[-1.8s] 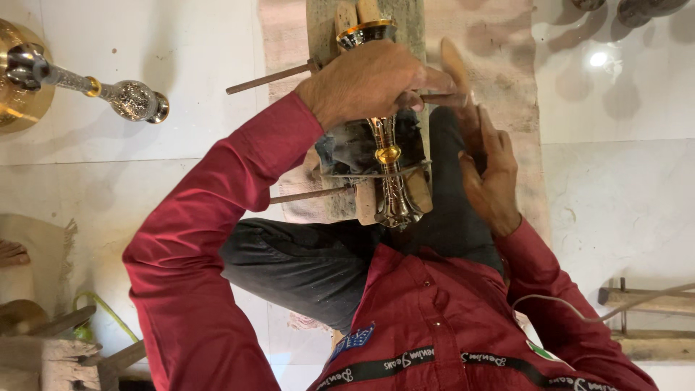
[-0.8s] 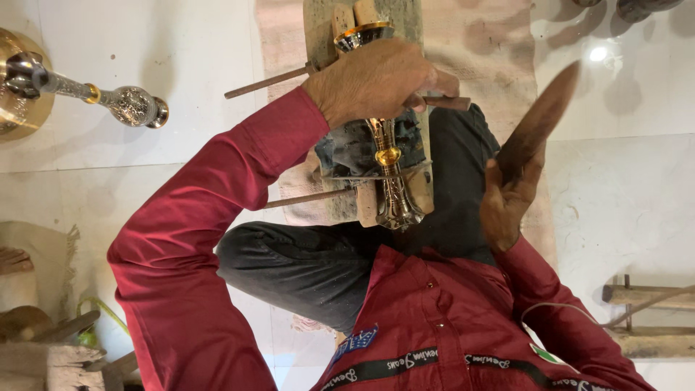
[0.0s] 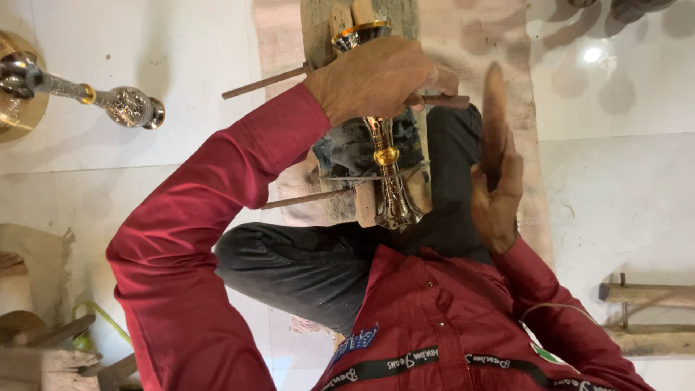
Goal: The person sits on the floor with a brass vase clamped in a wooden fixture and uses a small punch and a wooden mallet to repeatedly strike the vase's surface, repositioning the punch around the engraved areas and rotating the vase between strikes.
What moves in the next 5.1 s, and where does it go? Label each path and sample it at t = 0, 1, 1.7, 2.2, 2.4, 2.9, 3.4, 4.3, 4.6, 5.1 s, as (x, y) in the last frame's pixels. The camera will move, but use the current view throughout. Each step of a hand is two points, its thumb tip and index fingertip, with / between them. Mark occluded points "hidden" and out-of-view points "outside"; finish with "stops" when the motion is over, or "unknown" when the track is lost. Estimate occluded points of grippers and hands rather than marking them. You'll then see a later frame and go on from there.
wooden mallet stick: (494, 133) (511, 137) (456, 115) (493, 95) (502, 88) (482, 98) (494, 102) (506, 106) (500, 106) (514, 109)
small metal punch: (438, 101) (427, 106) (394, 100) (389, 99) (393, 100) hidden hidden (398, 101) stops
left hand: (415, 100)/(447, 89) (407, 109)/(438, 96) (385, 110)/(399, 85) (384, 109)/(399, 84) (383, 110)/(396, 87) (382, 111)/(395, 97) (382, 110)/(396, 93) (386, 108)/(401, 88) (386, 107)/(409, 85) (382, 108)/(408, 79)
right hand: (479, 170)/(507, 131) (484, 162)/(517, 136) (476, 151)/(472, 108) (518, 105)/(492, 77) (521, 119)/(518, 77) (532, 117)/(499, 88) (523, 119)/(513, 88) (530, 121)/(525, 91) (535, 119)/(516, 99) (536, 125)/(532, 91)

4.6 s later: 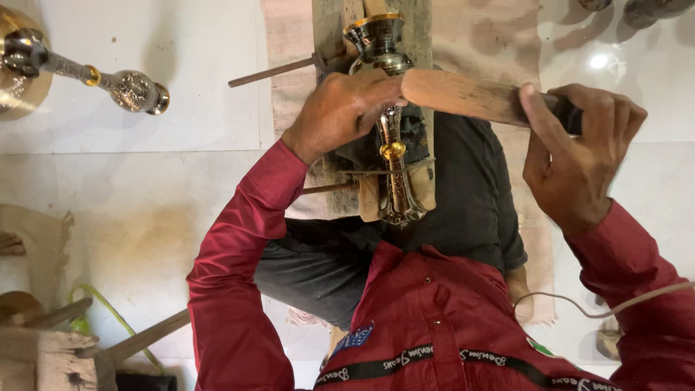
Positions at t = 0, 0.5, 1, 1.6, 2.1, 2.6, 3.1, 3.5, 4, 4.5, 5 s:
wooden mallet stick: (508, 105) (522, 109) (503, 102) (479, 118) (515, 124) (517, 127) (540, 131) (549, 132) (529, 131) (523, 131) (499, 125)
small metal punch: (407, 96) (409, 96) (400, 85) (422, 106) (425, 103) (427, 105) (425, 105) (427, 104) (429, 104) (431, 104) (428, 98)
left hand: (393, 102)/(418, 81) (389, 103)/(416, 74) (387, 95)/(407, 83) (413, 112)/(443, 101) (410, 105)/(439, 99) (414, 109)/(439, 100) (409, 107)/(434, 99) (413, 110)/(437, 101) (407, 105)/(430, 99) (398, 105)/(426, 100) (405, 98)/(440, 89)
right hand: (544, 120)/(526, 98) (544, 126)/(542, 91) (527, 135)/(526, 97) (498, 153)/(497, 110) (525, 145)/(537, 115) (523, 141)/(547, 116) (527, 144)/(568, 118) (536, 146)/(577, 116) (537, 147)/(551, 118) (538, 152)/(550, 124) (514, 161)/(522, 120)

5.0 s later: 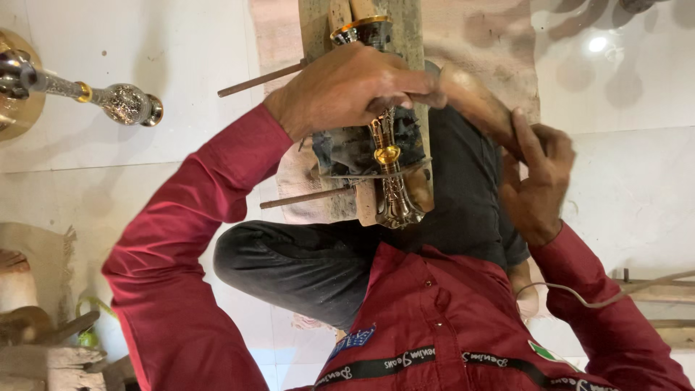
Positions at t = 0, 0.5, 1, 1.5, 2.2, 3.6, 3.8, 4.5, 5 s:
wooden mallet stick: (495, 119) (475, 83) (490, 60) (488, 98) (481, 100) (499, 100) (498, 101) (501, 92) (470, 100)
small metal punch: (421, 98) (369, 98) (369, 99) (364, 99) (365, 99) (368, 97) (368, 98) (366, 104) (370, 114)
left hand: (398, 98)/(433, 88) (370, 103)/(357, 98) (366, 106)/(362, 101) (385, 104)/(373, 85) (371, 104)/(365, 94) (377, 108)/(372, 93) (370, 108)/(372, 95) (361, 101)/(360, 99) (374, 115)/(373, 104)
right hand: (513, 154)/(518, 114) (502, 102)/(482, 74) (526, 66)/(477, 50) (494, 104)/(452, 102) (508, 101)/(467, 102) (522, 104)/(480, 98) (525, 102)/(479, 100) (544, 105)/(508, 84) (481, 134)/(490, 88)

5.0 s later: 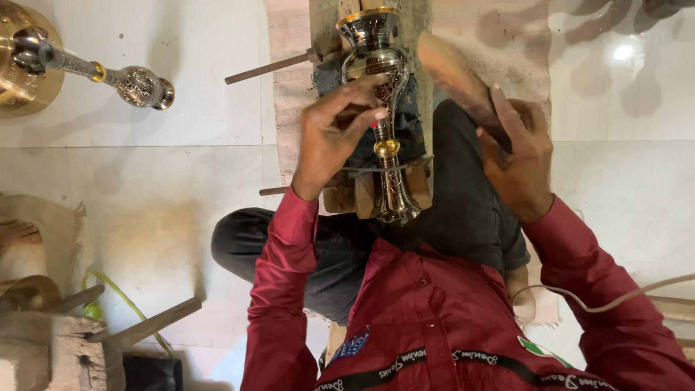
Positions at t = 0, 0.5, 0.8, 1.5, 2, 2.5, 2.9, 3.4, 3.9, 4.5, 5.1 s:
wooden mallet stick: (478, 100) (481, 89) (496, 74) (526, 49) (527, 56) (528, 50) (527, 50) (546, 52) (516, 63) (493, 76) (518, 23)
small metal punch: (376, 109) (395, 90) (393, 90) (397, 89) (397, 90) (399, 89) (401, 90) (404, 90) (402, 94) (366, 100) (376, 91)
left hand: (380, 110)/(379, 99) (396, 114)/(402, 71) (394, 110)/(395, 68) (394, 108)/(398, 65) (397, 110)/(399, 66) (389, 108)/(399, 65) (392, 108)/(402, 66) (395, 108)/(405, 69) (401, 108)/(407, 70) (374, 98)/(355, 73) (386, 102)/(370, 77)
right hand: (488, 135)/(499, 89) (501, 121)/(499, 79) (527, 85)/(502, 62) (536, 83)/(538, 15) (567, 62)/(531, 37) (548, 77)/(534, 28) (567, 64)/(536, 36) (547, 76)/(548, 24) (560, 72)/(528, 45) (522, 97)/(503, 67) (547, 46)/(496, 24)

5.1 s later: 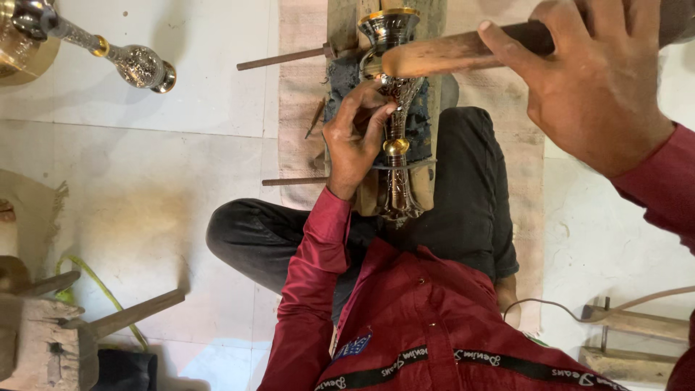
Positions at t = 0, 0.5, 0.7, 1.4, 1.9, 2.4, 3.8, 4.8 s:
wooden mallet stick: (527, 39) (501, 40) (501, 44) (492, 17) (404, 29) hidden (494, 20) (510, 18)
small metal punch: (383, 93) (378, 103) (380, 109) (365, 104) (367, 105) (369, 107) (389, 97) (389, 95)
left hand: (391, 105)/(379, 78) (390, 109)/(381, 93) (392, 109)/(383, 100) (379, 99)/(351, 71) (381, 101)/(355, 81) (383, 102)/(358, 83) (400, 104)/(390, 73) (396, 102)/(388, 77)
right hand: (551, 64)/(507, 38) (511, 57)/(452, 40) (513, 61)/(451, 45) (519, 26)/(475, 18) (462, 31)/(388, 10) unknown

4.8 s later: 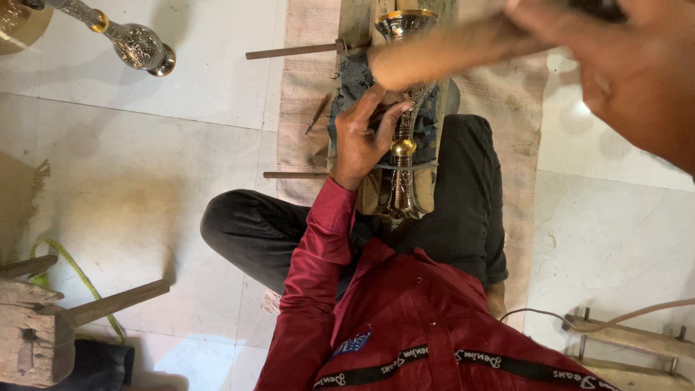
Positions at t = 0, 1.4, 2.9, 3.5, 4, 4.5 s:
wooden mallet stick: (521, 30) (529, 27) (463, 21) (438, 17) (438, 9) (439, 26)
left hand: (399, 105)/(394, 79) (406, 103)/(400, 74) (395, 97)/(375, 67) (394, 97)/(374, 67) (392, 97)/(377, 73) (393, 96)/(380, 76)
right hand: (574, 40)/(518, 15) (571, 38)/(529, 5) (526, 17)/outside (511, 33)/(494, 17) (517, 35)/(497, 21) (532, 39)/(465, 11)

